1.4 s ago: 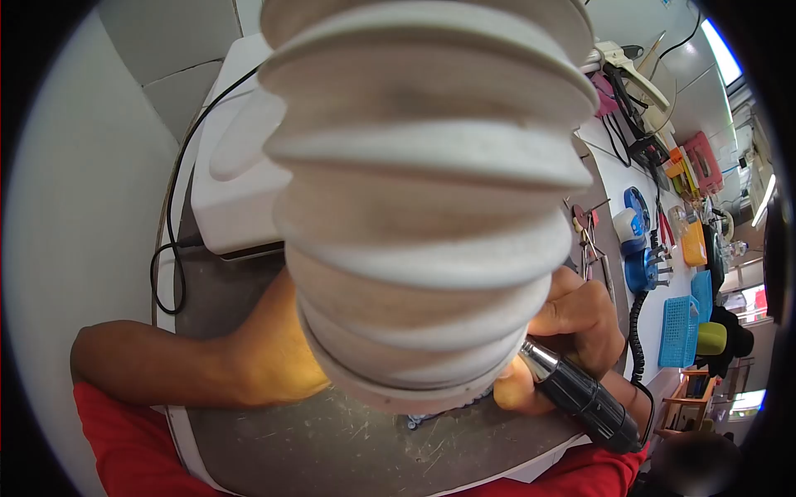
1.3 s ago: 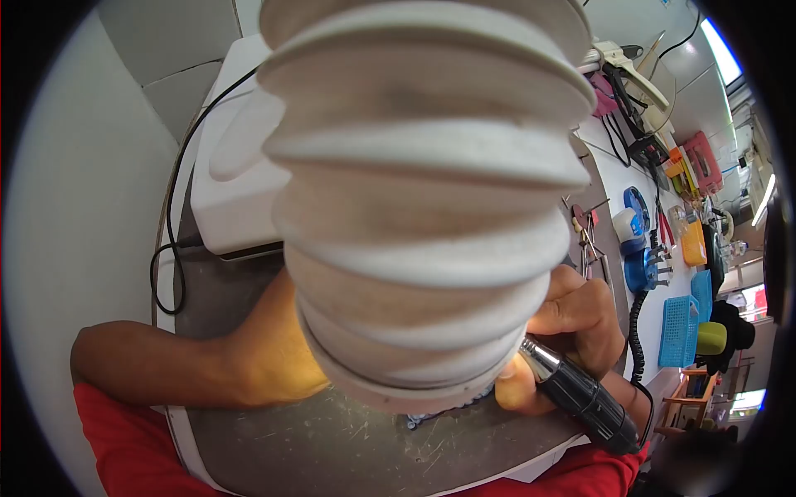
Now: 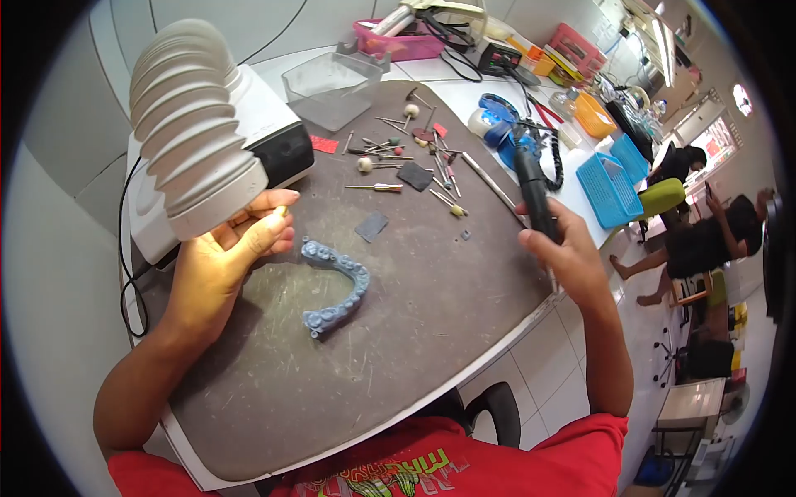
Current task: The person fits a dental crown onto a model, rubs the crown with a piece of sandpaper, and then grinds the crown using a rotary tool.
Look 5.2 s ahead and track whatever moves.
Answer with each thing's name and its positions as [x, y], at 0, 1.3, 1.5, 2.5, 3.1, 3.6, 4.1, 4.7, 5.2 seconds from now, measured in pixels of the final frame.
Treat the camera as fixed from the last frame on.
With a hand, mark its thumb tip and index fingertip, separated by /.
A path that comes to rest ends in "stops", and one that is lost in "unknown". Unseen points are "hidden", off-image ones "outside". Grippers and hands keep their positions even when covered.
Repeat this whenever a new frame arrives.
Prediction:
black rotary handpiece: [537, 205] [512, 253] [493, 231] [442, 272] stops
blue dental arch model: [357, 286] [357, 286] [357, 286] [345, 282] [346, 267] stops
ivory dental crown: [282, 212] [296, 218] [297, 218] [330, 254] [324, 257] stops
small dark sandpaper piece: [372, 226] [372, 226] [372, 226] [372, 226] [372, 226] [372, 226] [372, 226] [368, 232] [386, 212]
left hand: [276, 215]/[287, 204] [287, 221]/[295, 212] [285, 227]/[290, 221] [322, 265]/[321, 248] [312, 275]/[308, 255] [308, 271]/[305, 250] [318, 275]/[313, 252] stops
right hand: [523, 232]/[524, 211] [502, 248]/[503, 215] [481, 227]/[491, 201] [352, 317]/[370, 266] [368, 302]/[355, 252] [366, 302]/[352, 250] [401, 208]/[380, 191] [392, 232]/[381, 218] [408, 203]/[390, 199]

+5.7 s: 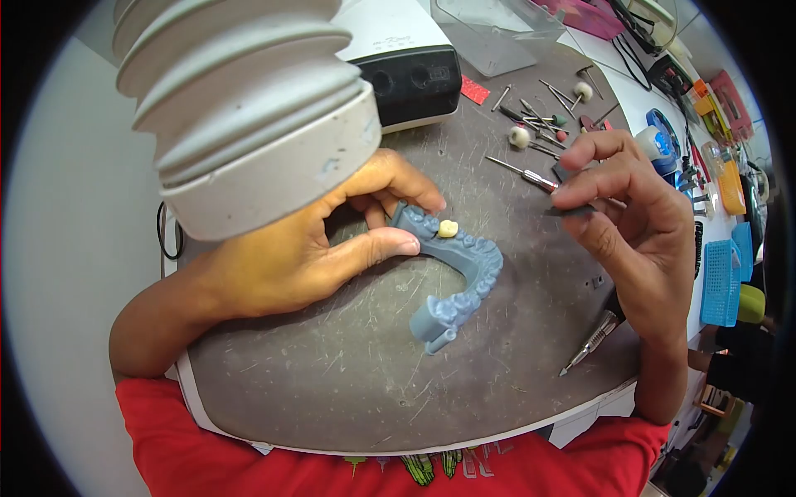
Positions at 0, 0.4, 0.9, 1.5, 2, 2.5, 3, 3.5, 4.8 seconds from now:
blue dental arch model: [485, 266] [470, 285] stops
ivory dental crown: [448, 229] [439, 245] stops
small dark sandpaper piece: [572, 210] [544, 222] [475, 240] [467, 250] [464, 248] [464, 245] [454, 237] [461, 233] [461, 237]
left hand: [405, 248]/[422, 205] [405, 257]/[427, 217] [409, 262]/[421, 238] [411, 261]/[421, 239] [416, 261]/[427, 239] [410, 261]/[420, 240] [415, 266]/[426, 232] [418, 265]/[420, 239] [413, 259]/[422, 237]
right hand: [573, 211]/[561, 184] [556, 233]/[541, 203] [508, 249]/[483, 237] [500, 253]/[483, 244] [497, 248]/[479, 241] [496, 251]/[475, 240] [485, 236]/[465, 205] [481, 256]/[464, 234] [480, 255]/[471, 238]

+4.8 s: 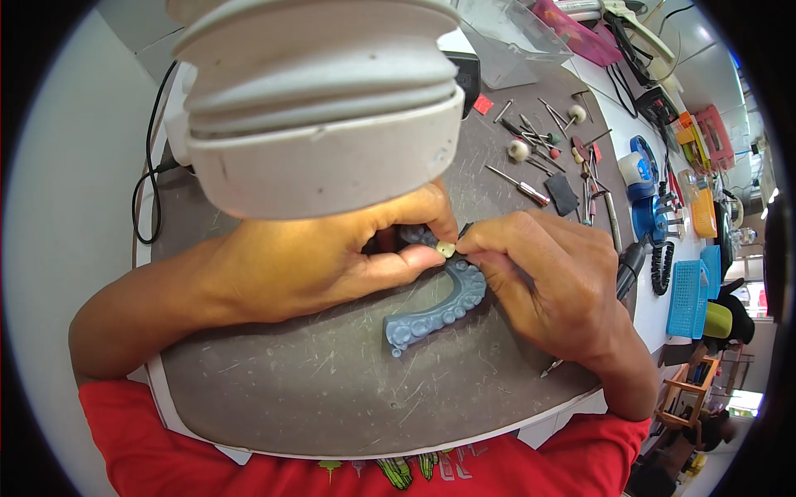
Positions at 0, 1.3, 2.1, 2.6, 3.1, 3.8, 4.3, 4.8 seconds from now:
blue dental arch model: [470, 290] [464, 230] [423, 244] [416, 250] [417, 251] [417, 250] [417, 251] [424, 260]
ivory dental crown: [445, 250] [422, 204] [443, 278] stops
small dark sandpaper piece: [463, 241] [528, 202] [507, 258] [475, 270] [469, 267] [466, 264] [463, 263] [467, 252]
left hand: [412, 259]/[425, 238] [397, 233]/[421, 161] [415, 295]/[438, 266] [412, 282]/[421, 256] [413, 281]/[421, 252] [415, 283]/[421, 253] [422, 285]/[429, 250] [422, 300]/[416, 272]
right hand: [478, 260]/[476, 243] [546, 200]/[547, 195] [532, 254]/[534, 239] [504, 288]/[491, 280] [497, 290]/[482, 275] [492, 296]/[479, 278] [490, 273]/[482, 244] [481, 285]/[470, 268]

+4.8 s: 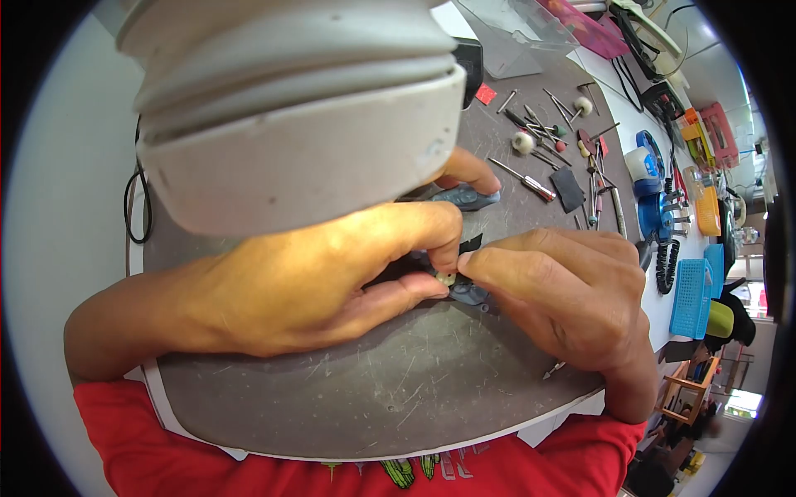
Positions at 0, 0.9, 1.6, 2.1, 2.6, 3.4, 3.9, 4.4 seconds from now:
blue dental arch model: [423, 258] [416, 255] [420, 258] [426, 261] [426, 260] [425, 256] [418, 253] [403, 230]
ivory dental crown: [446, 277] [445, 278] [447, 277] [447, 278] [448, 276] [450, 276] [449, 274] [442, 250]
small dark sandpaper piece: [469, 251] [466, 252] [470, 254] [472, 255] [473, 254] [475, 254] [513, 220] [498, 248]
left hand: [421, 301]/[415, 272] [429, 283]/[429, 253] [428, 287]/[436, 254] [420, 290]/[429, 261] [430, 286]/[432, 260] [425, 288]/[431, 259] [421, 294]/[439, 261] [416, 270]/[413, 239]
right hand: [483, 285]/[472, 269] [478, 294]/[467, 274] [485, 294]/[473, 267] [485, 295]/[477, 266] [484, 291]/[478, 262] [491, 286]/[487, 265] [551, 244]/[531, 229] [621, 313]/[629, 331]

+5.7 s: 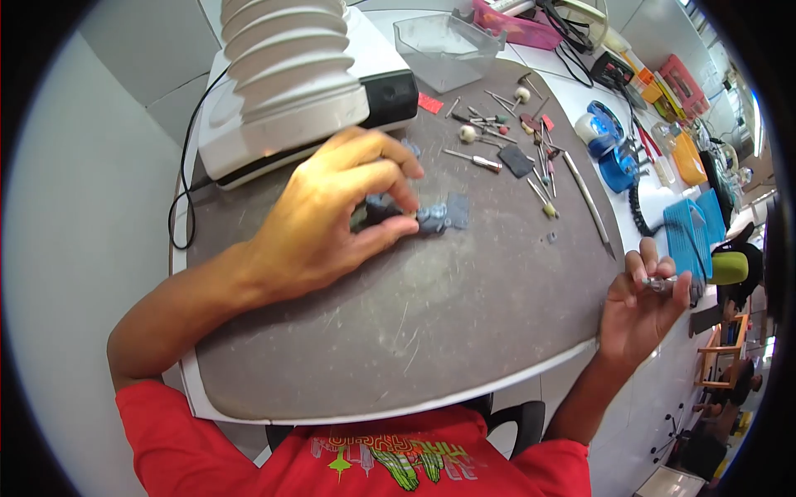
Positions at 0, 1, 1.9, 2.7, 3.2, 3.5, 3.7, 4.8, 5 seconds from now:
black rotary handpiece: [665, 286] [476, 236] [478, 235] [541, 175] [542, 175] [540, 179] [535, 174] [520, 142] [520, 163]
blue dental arch model: [377, 205] [422, 216] [424, 215] [395, 183] [392, 185] [389, 189] [388, 175] [410, 153] [411, 162]
ivory dental crown: [412, 215] hidden [409, 218] [428, 174] [427, 176] [424, 181] [422, 180] [375, 187] [374, 193]
left hand: [400, 228]/[401, 208] [394, 233]/[394, 202] [382, 235]/[392, 197] [407, 242]/[412, 168] [389, 254]/[410, 147] [386, 246]/[402, 163] [390, 233]/[414, 146] [384, 146]/[403, 146] [379, 149]/[402, 149]
right hand: [687, 269]/[663, 250] [434, 251]/[448, 208] [429, 243]/[459, 212] [452, 171]/[494, 143] [454, 172]/[492, 148] [451, 187]/[490, 151] [451, 193]/[495, 150] [466, 224]/[515, 141] [457, 274]/[507, 159]

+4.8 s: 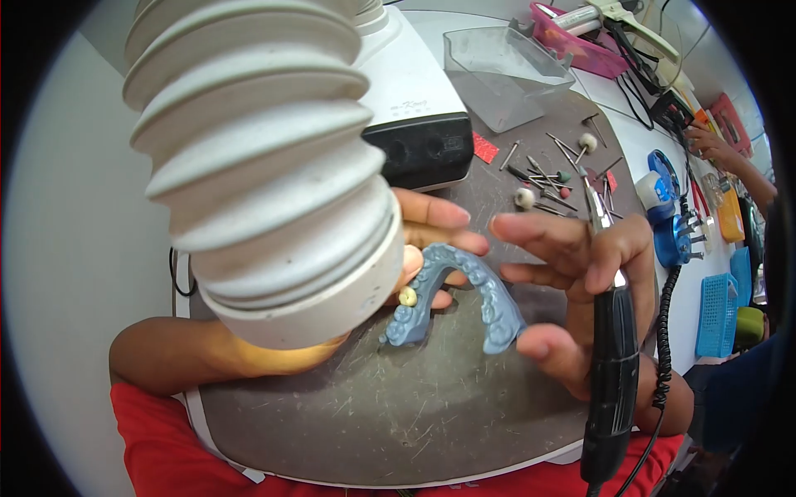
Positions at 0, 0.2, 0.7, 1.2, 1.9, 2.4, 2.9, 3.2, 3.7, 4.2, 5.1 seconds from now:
black rotary handpiece: [614, 335] [605, 348] [586, 373] [591, 327] [553, 357] [535, 351] [528, 360] [527, 357] [594, 365] [569, 364] [565, 362]
blue dental arch model: [460, 261] [458, 272] [454, 280] [442, 264] [415, 273] [402, 313] [456, 318] [456, 316] [436, 317] stops
ivory dental crown: [408, 297] [407, 302] [404, 298] [448, 316] [451, 317] [438, 321] [437, 321] [437, 319] [452, 276] hidden hidden
left hand: [426, 244]/[449, 220] [418, 247]/[447, 224] [427, 251]/[458, 234] [427, 278]/[440, 209] [432, 311]/[435, 203] [414, 340]/[428, 300] [410, 332]/[418, 316] [412, 338]/[416, 322] [434, 289]/[442, 257] [429, 273]/[438, 257] [419, 270]/[424, 260]
right hand: [511, 369]/[594, 262] [487, 406]/[580, 292] [467, 417]/[551, 348] [533, 274]/[573, 251] [472, 354]/[526, 305] [469, 334]/[511, 312] [467, 340]/[507, 324] [465, 332]/[487, 314] [495, 364]/[535, 271] [473, 329]/[503, 268] [469, 336]/[506, 272]

